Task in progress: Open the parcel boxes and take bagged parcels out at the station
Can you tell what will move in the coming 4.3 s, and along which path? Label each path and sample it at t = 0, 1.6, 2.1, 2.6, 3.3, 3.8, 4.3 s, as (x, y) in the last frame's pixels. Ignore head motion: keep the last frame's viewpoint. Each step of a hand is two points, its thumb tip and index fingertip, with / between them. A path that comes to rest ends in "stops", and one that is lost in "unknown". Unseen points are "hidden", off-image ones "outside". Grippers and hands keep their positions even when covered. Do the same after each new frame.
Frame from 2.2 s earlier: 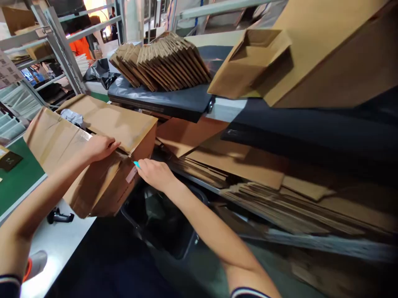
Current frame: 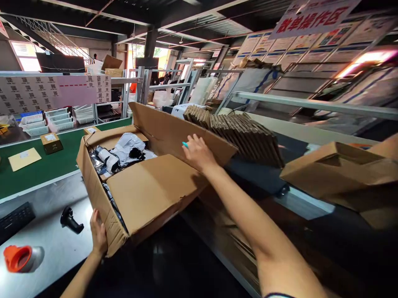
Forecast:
large cardboard box: (146, 182) hidden hidden (121, 193) (129, 193) (144, 188) (132, 191)
teal box cutter: (185, 145) hidden hidden outside (122, 222) (127, 234) (131, 245)

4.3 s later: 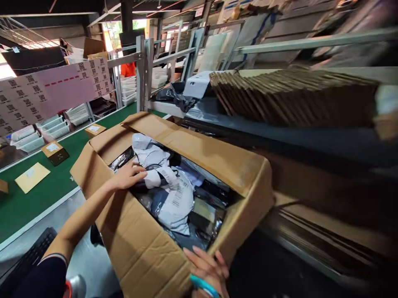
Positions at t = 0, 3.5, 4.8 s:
large cardboard box: (174, 203) (164, 196) hidden
left hand: (144, 171)/(147, 171) (103, 164)/(103, 153) unknown

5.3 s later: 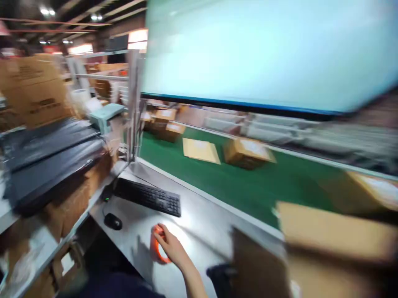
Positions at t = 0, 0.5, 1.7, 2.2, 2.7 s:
white bagged parcel with barcode: hidden hidden hidden outside (256, 226)
orange tape dispenser: (160, 244) (180, 258) stops
right hand: (155, 231)/(153, 225) outside unknown

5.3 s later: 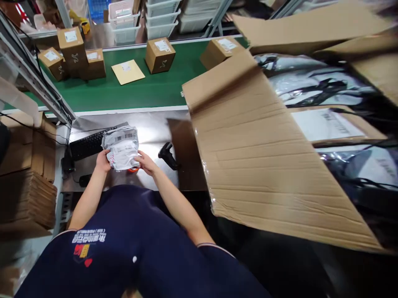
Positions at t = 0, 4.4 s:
white bagged parcel with barcode: (121, 147) (181, 150)
left hand: (111, 150)/(114, 147) (182, 164)/(171, 157)
right hand: (132, 157)/(133, 151) (183, 163)/(174, 162)

